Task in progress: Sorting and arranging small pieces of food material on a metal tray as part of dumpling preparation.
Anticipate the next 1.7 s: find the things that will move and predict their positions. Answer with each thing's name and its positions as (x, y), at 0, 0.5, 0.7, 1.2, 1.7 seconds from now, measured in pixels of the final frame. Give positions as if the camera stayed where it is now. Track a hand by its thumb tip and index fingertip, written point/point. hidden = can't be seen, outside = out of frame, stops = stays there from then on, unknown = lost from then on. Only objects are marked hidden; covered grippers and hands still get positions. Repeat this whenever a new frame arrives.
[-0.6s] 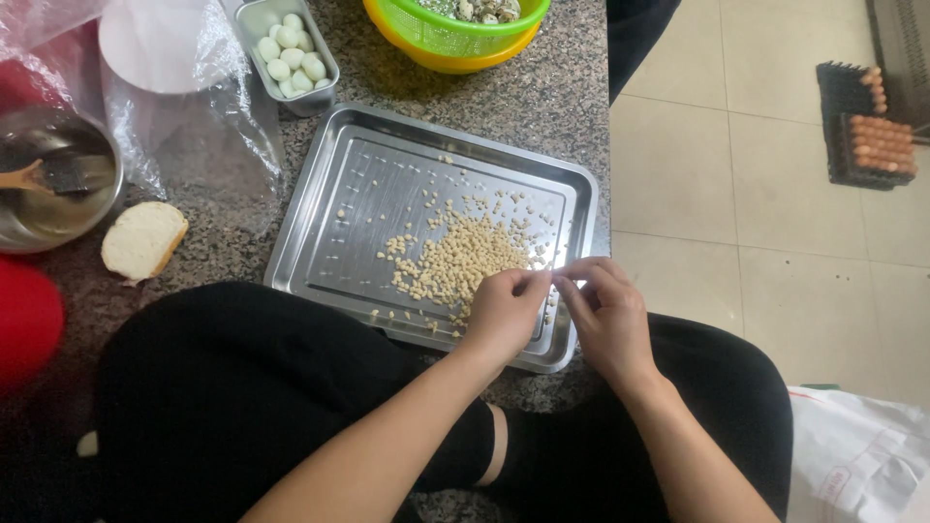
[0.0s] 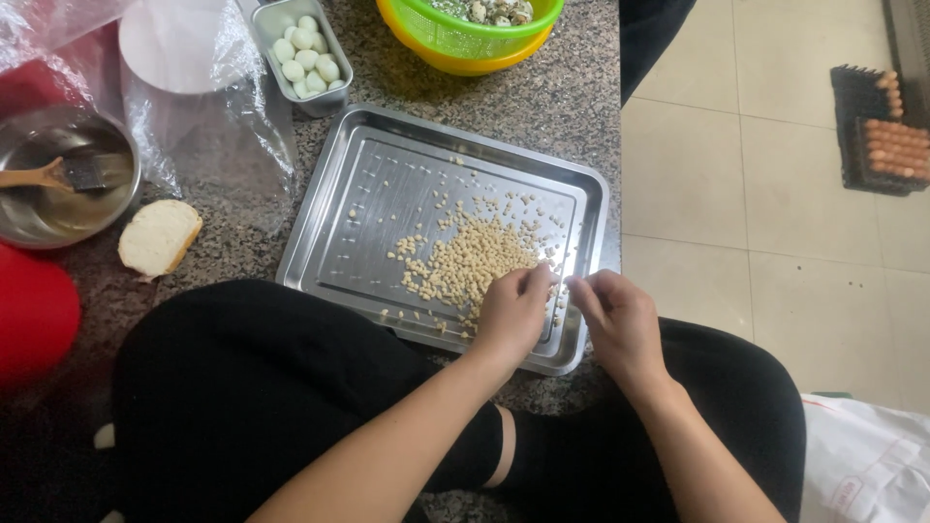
right hand: (577, 281)/(577, 307) (582, 280)/(572, 265) (568, 283)/(563, 274) (566, 286)/(565, 284) (589, 276)/(583, 297)

